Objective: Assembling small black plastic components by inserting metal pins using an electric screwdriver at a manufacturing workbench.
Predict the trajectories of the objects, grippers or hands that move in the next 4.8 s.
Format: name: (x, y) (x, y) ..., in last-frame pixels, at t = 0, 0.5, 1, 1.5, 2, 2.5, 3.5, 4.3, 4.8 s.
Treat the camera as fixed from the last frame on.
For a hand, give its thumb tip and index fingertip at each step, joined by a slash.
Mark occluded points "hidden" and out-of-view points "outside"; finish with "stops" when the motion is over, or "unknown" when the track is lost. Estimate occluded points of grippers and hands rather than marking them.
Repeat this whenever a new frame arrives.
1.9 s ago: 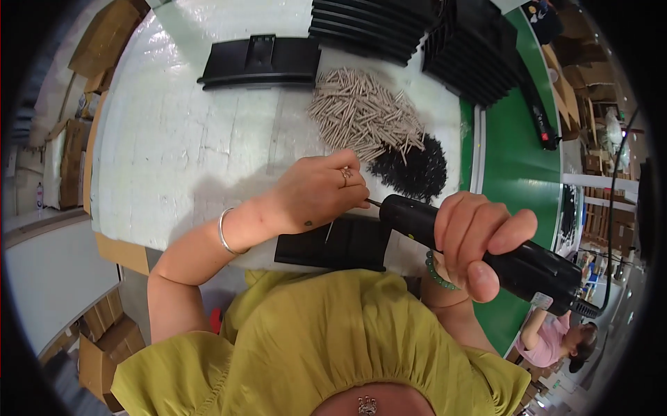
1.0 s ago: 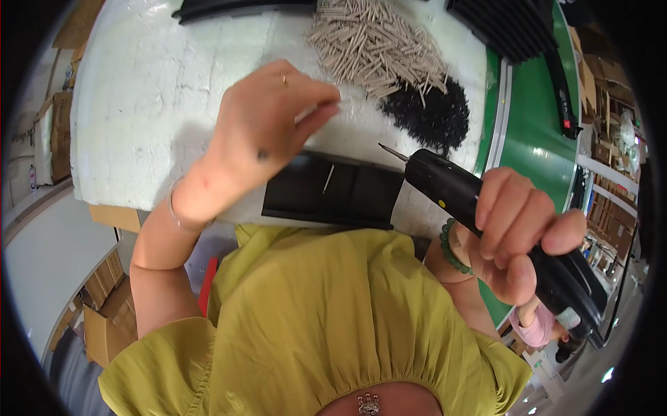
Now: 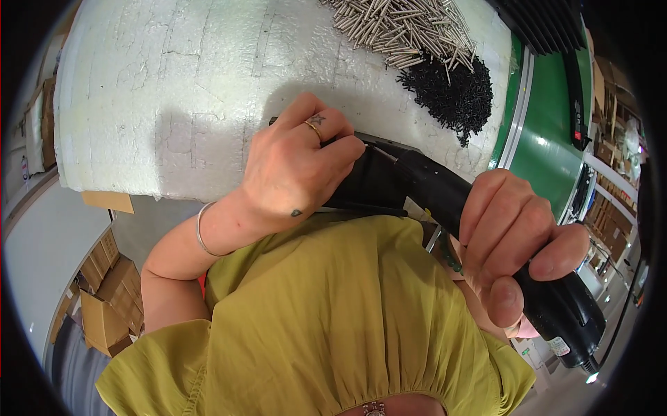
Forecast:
black electric screwdriver: (495, 241) (487, 238) (510, 234) (547, 135) (548, 127) (561, 160) (575, 193) (568, 218) (568, 224)
curved black plastic panel: (349, 173) (348, 174) (345, 173) (351, 196) (337, 165) stops
left hand: (337, 155)/(354, 146) (344, 157)/(348, 155) (341, 176)/(354, 158) (310, 223)/(341, 173) (361, 108)/(370, 90) (403, 80)/(408, 69) (428, 92)/(425, 76) (402, 48)/(410, 33) (392, 49)/(387, 49)
right hand: (484, 300)/(538, 278) (454, 297)/(518, 274) (494, 281)/(557, 253) (558, 124)/(578, 86) (549, 106)/(569, 76) (578, 167)/(616, 133) (599, 234)/(634, 214) (572, 244)/(608, 227) (572, 253)/(608, 236)

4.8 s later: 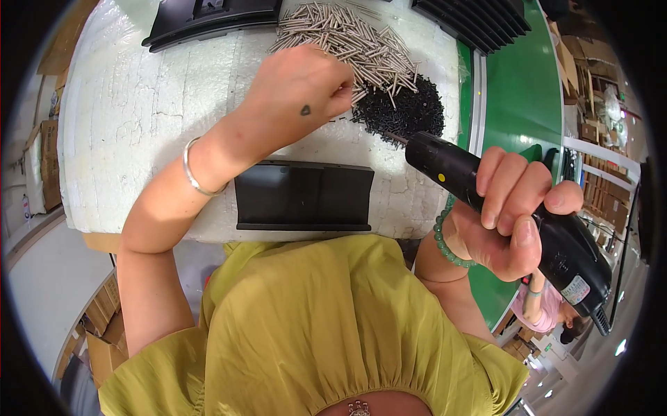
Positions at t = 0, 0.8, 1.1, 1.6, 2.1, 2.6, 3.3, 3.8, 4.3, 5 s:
black electric screwdriver: (508, 205) (470, 227) (419, 238) (400, 235) (371, 242) (361, 184) (417, 172) (461, 210) (481, 203) (481, 221)
small metal pin: hidden hidden (294, 174) (299, 172) (300, 175) (303, 179) (298, 187) stops
left hand: (339, 89)/(335, 90) (296, 156)/(299, 144) (284, 184)/(289, 175) (289, 184)/(290, 177) (297, 191)/(297, 184) (299, 202)/(295, 197) (309, 133)/(311, 121) (320, 147)/(323, 140) (309, 79)/(302, 78) (297, 113)/(297, 104)
right hand: (521, 232)/(558, 203) (492, 280)/(533, 252) (411, 296)/(465, 264) (395, 278)/(442, 250) (336, 285)/(390, 255) (347, 225)/(380, 158) (455, 207)/(485, 139) (504, 295)/(562, 249) (504, 238)/(546, 192) (501, 269)/(542, 235)

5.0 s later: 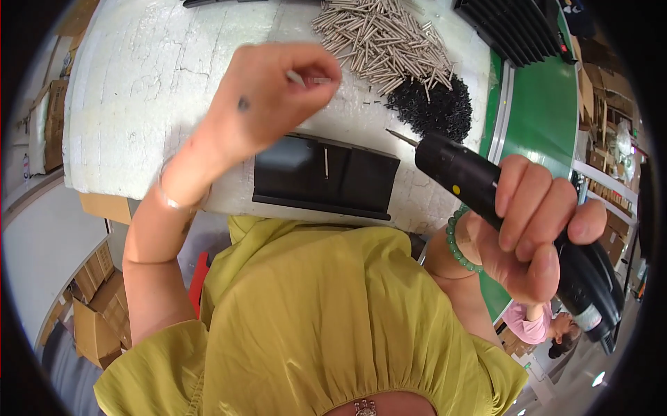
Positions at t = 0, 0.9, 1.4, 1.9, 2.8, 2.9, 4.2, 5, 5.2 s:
black electric screwdriver: (521, 216) (464, 226) (446, 226) (434, 237) (434, 228) (432, 215) (527, 182) (531, 233) (529, 234)
curved black plastic panel: (324, 176) (328, 181) (324, 182) (328, 179) (328, 178) (317, 178) (121, 109) (106, 119) (106, 119)
small metal pin: (318, 80) (339, 152) (340, 153) (347, 151) hidden hidden hidden hidden hidden
left hand: (333, 88)/(334, 79) (324, 159)/(324, 153) (330, 162)/(326, 156) (329, 162)/(327, 160) (336, 165)/(334, 158) (331, 168)/(329, 158) (136, 134)/(112, 101) (372, 147)/(398, 126) (364, 151)/(421, 156)
right hand: (534, 264)/(574, 235) (450, 269)/(505, 244) (416, 275)/(478, 254) (386, 318)/(441, 287) (378, 285)/(441, 253) (406, 269)/(469, 238) (559, 244)/(599, 205) (550, 329)/(593, 298) (549, 320)/(591, 293)

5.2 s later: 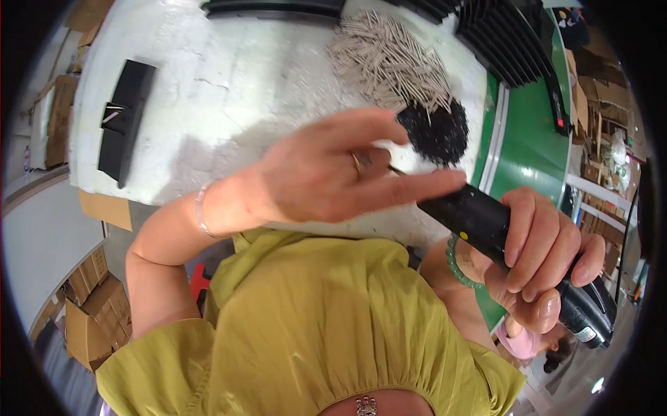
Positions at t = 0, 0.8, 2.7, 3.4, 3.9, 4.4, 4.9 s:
black electric screwdriver: (518, 237) (519, 212) (543, 230) (528, 223) (463, 208) (453, 202) (438, 191)
curved black plastic panel: (273, 6) (273, 6) (273, 6) (273, 6) (332, 179) (332, 179) (331, 173)
small metal pin: hidden hidden hidden (361, 75) (337, 152) stops
left hand: (373, 169)/(423, 174) (376, 154)/(433, 143) (353, 73)/(359, 50) (345, 76)/(353, 64) (324, 162)/(330, 155) (324, 163)/(328, 156) (331, 174)/(333, 168)
right hand: (540, 309)/(577, 284) (539, 266)/(575, 228) (554, 256)/(574, 237) (546, 259)/(568, 236) (464, 250)/(508, 217) (458, 240)/(493, 201) (426, 228)/(472, 194)

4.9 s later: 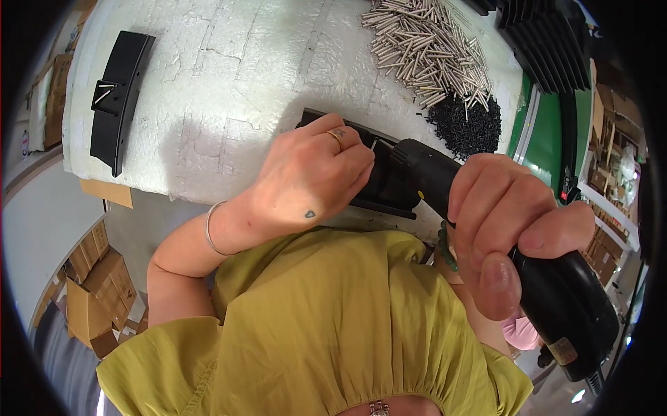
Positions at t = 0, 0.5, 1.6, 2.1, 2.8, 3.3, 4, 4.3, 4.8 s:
black electric screwdriver: (505, 237) (534, 214) (571, 218) (570, 229) (562, 253) (557, 262) (562, 259) (532, 274) (518, 268)
curved black plastic panel: (363, 168) (364, 167) (375, 182) (375, 182) (375, 182) (375, 182) (375, 182) (375, 182) (369, 178)
small metal pin: (373, 145) (373, 147) (369, 165) (369, 165) (369, 165) (369, 165) (369, 165) hidden hidden
left hand: (358, 165)/(362, 159) (357, 168)/(363, 160) (411, 116)/(423, 109) (412, 122)/(431, 116) (403, 136)/(428, 132) (420, 141)/(444, 138) (408, 126)/(411, 116) (365, 155)/(378, 149) (374, 153)/(379, 150)
right hand: (484, 274)/(538, 250) (516, 244)/(564, 210) (585, 272)/(617, 249) (583, 285)/(616, 266) (569, 321)/(609, 298) (560, 323)/(597, 304) (571, 297)/(597, 283) (531, 332)/(571, 314) (499, 309)/(545, 289)

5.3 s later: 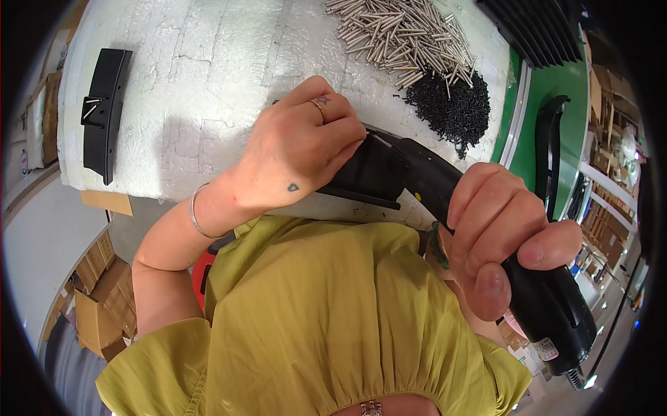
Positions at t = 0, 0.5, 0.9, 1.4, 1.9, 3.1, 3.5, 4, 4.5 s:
black electric screwdriver: (497, 237) (503, 218) (538, 205) (536, 139) (562, 215) (553, 225) (495, 253) (467, 248) (435, 263)
curved black plastic panel: (341, 162) (339, 159) (345, 159) (338, 197) (324, 178) (324, 178) (324, 178) (317, 181) (316, 176)
small metal pin: hidden hidden hidden hidden hidden (357, 48) (323, 141) (328, 143) (330, 148)
left hand: (350, 140)/(352, 134) (351, 144)/(348, 141) (349, 168)/(366, 138) (321, 205)/(337, 168) (400, 128)/(416, 107) (350, 47)/(350, 43) (304, 150)/(307, 142) (310, 157)/(314, 151) (316, 165)/(317, 161)
right hand: (474, 277)/(530, 260) (461, 242)/(524, 221) (530, 230)/(584, 187) (528, 125)/(559, 90) (582, 269)/(620, 248) (562, 265)/(602, 239) (481, 331)/(545, 303) (447, 306)/(509, 283) (389, 315)/(462, 295)

